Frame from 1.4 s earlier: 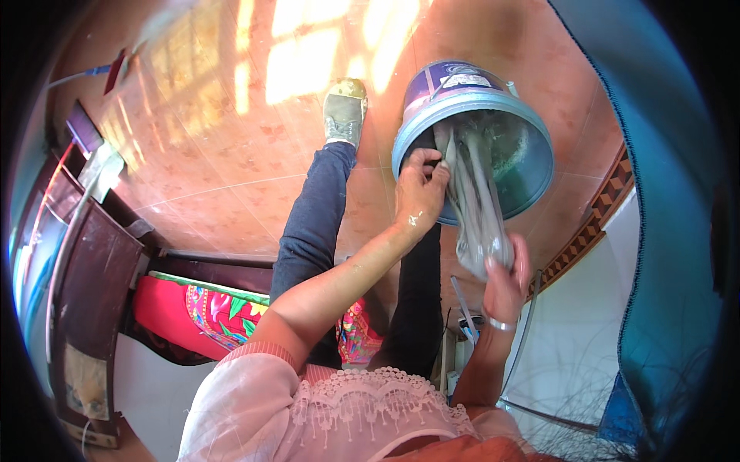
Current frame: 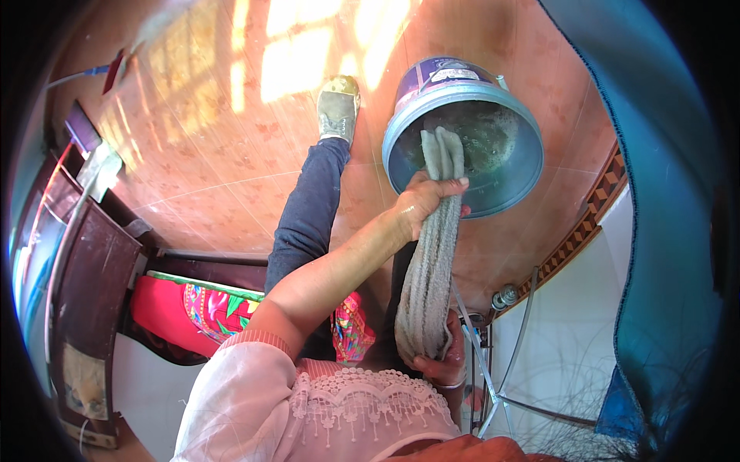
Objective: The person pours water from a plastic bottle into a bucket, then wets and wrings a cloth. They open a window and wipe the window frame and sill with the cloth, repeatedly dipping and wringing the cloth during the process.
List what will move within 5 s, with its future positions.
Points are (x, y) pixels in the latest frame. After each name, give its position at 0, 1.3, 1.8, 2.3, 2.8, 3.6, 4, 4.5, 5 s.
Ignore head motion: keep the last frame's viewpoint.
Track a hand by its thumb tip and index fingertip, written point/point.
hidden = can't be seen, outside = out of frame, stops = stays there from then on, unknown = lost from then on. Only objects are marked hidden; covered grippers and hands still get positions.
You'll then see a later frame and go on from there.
grey cloth: (430, 260) (469, 208) (458, 219) (465, 198) (461, 249) (482, 258) (478, 245) (354, 301) outside
left hand: (464, 185)/(459, 180) (453, 175)/(459, 160) (452, 194)/(446, 184) (482, 276)/(487, 263) (504, 315)/(503, 310) (511, 287)/(509, 285) (495, 297)/(501, 295) (355, 207)/(366, 209) (378, 405)/(396, 343)
right hand: (415, 357)/(433, 316) (531, 204)/(528, 171) (498, 212)/(497, 196) (451, 191)/(450, 190) (435, 243)/(438, 244) (457, 244)/(454, 237) (464, 217)/(462, 219) (354, 420)/(335, 397) outside

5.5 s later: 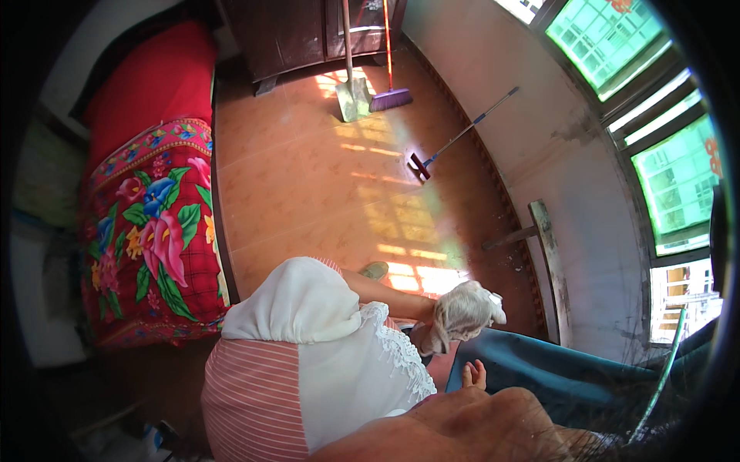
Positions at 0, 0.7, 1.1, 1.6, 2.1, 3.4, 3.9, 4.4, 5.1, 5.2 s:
grey cloth: (465, 312) (453, 211) (489, 188) (558, 160) (533, 97) (598, 123) (565, 71) (545, 51) (580, 101) (583, 106)
left hand: (464, 340)/(463, 333) (494, 245)/(491, 240) (517, 154)/(512, 160) (527, 137)/(529, 147) (527, 86)/(534, 91) (596, 129)/(600, 124) (563, 71)/(564, 67) (551, 58)/(548, 55) (584, 112)/(583, 107) (586, 118)/(585, 112)
right hand: (469, 363)/(472, 358) (459, 232)/(459, 228) (484, 188)/(485, 186) (552, 146)/(559, 144) (558, 116)/(557, 108) (641, 108)/(643, 106) stops

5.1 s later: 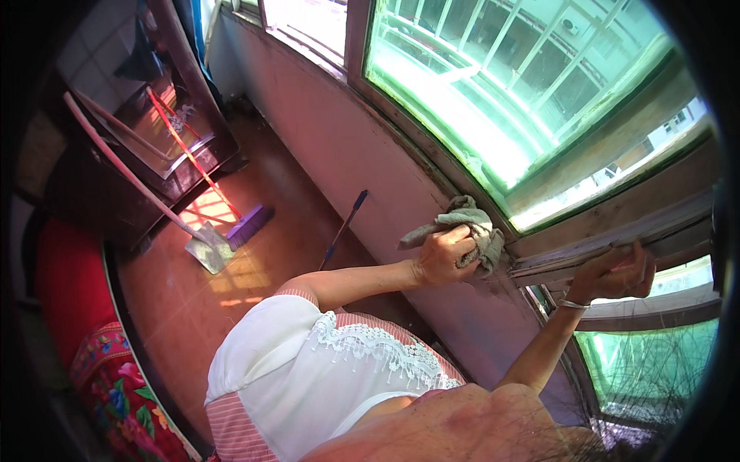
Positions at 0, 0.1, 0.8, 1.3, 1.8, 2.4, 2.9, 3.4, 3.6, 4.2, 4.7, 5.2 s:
grey cloth: (468, 231) (479, 233) (351, 117) (335, 76) outside (505, 168) (603, 14) outside hidden (661, 71) hidden hidden
left hand: (477, 259)/(475, 245) (484, 264)/(482, 251) (348, 109)/(339, 110) (330, 70)/(332, 54) outside (532, 218)/(547, 205) unknown
right hand: (630, 247)/(638, 240) (628, 248)/(637, 240) (623, 249)/(627, 243) (624, 253)/(629, 245) (621, 254)/(626, 248) (619, 254)/(630, 254) (617, 260)/(623, 259) (609, 256)/(618, 252) (608, 253)/(617, 248) (605, 252)/(613, 243) (605, 252)/(609, 244) (600, 248)/(605, 242)

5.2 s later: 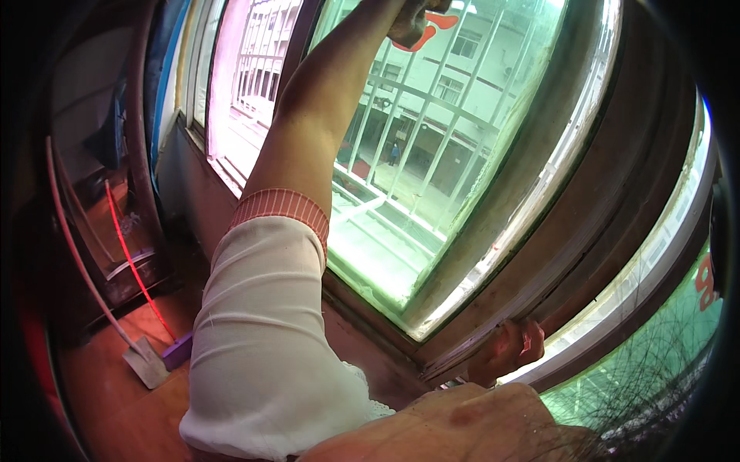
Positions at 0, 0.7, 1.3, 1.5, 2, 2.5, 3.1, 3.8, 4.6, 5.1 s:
grey cloth: (414, 21) (387, 178) (367, 289) (373, 318) (424, 419) (648, 322) (475, 412) (445, 442) (385, 459) outside
left hand: outside outside (366, 311)/(379, 311) (378, 340)/(387, 316) (423, 414)/(457, 384) (476, 358)/(483, 326) (478, 364)/(490, 332) (480, 367)/(489, 333) (477, 372)/(488, 331) (479, 365)/(490, 329)
right hand: (502, 330)/(506, 323) (519, 338)/(524, 330) (520, 334)/(530, 329) (518, 333)/(528, 324) (441, 428)/(432, 403) (663, 307)/(696, 305) (473, 409)/(488, 402) (456, 442)/(470, 436) (388, 459)/(400, 452) outside

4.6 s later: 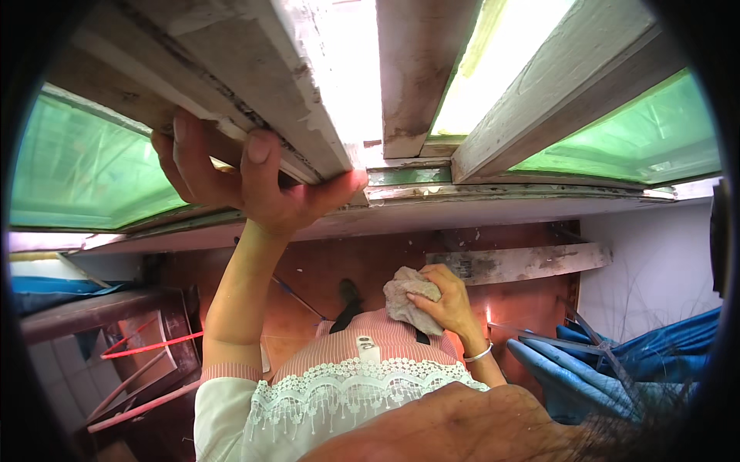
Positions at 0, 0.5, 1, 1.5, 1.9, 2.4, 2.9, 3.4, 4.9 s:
grey cloth: (410, 299) (423, 314) (431, 319) (425, 322) (415, 319) (426, 321) (431, 249) (436, 276) (453, 300)
left hand: (374, 179)/(266, 127) (365, 165)/(269, 116) (363, 163)/(270, 113) (358, 180)/(190, 172) (359, 162)/(245, 119) (333, 142)/(260, 99) (338, 126)/(280, 90) (313, 146)/(263, 101) (620, 124)/(663, 104)
right hand: (414, 297)/(421, 277) (422, 311)/(429, 293) (435, 320)/(440, 300) (427, 314)/(432, 300) (421, 319)/(424, 303) (434, 322)/(437, 307) (430, 237)/(441, 204) (447, 271)/(456, 250) (462, 303)/(465, 296)

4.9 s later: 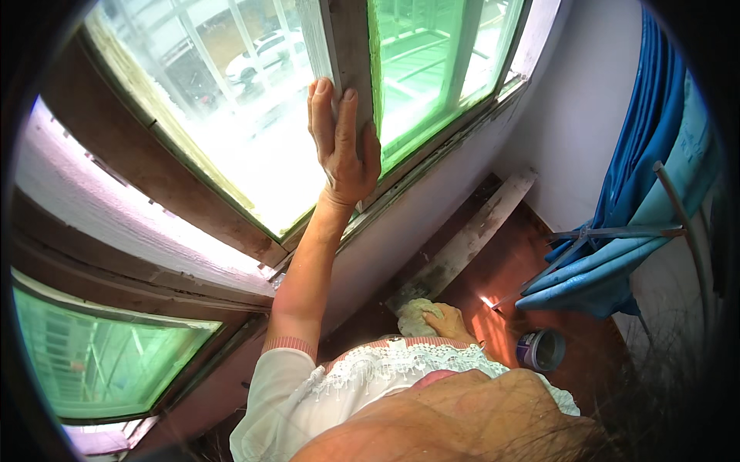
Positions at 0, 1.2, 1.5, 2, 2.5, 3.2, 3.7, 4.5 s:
grey cloth: (417, 318) (476, 268) (435, 265) (443, 264) (440, 271) (467, 280) (481, 289) (482, 231)
green-tinted sliding window pane: (437, 64) (540, 17) stops
clear sliding window pane: (237, 98) (237, 98) (237, 98) (320, 39) (396, 22) (432, 16) (427, 26) (439, 51)
left hand: (365, 124)/(353, 88) (288, 120)/(252, 100) (227, 188)/(163, 209) (231, 155)/(175, 186) (323, 98)/(279, 87) (426, 54)/(378, 27) (455, 52)/(397, 18) (333, 244)/(329, 235)
right hand: (424, 315)/(426, 308) (480, 261)/(480, 255) (440, 259)/(438, 252) (444, 262)/(444, 257) (445, 271)/(445, 263) (471, 279)/(474, 276) (486, 288)/(487, 284) (499, 212)/(488, 214)

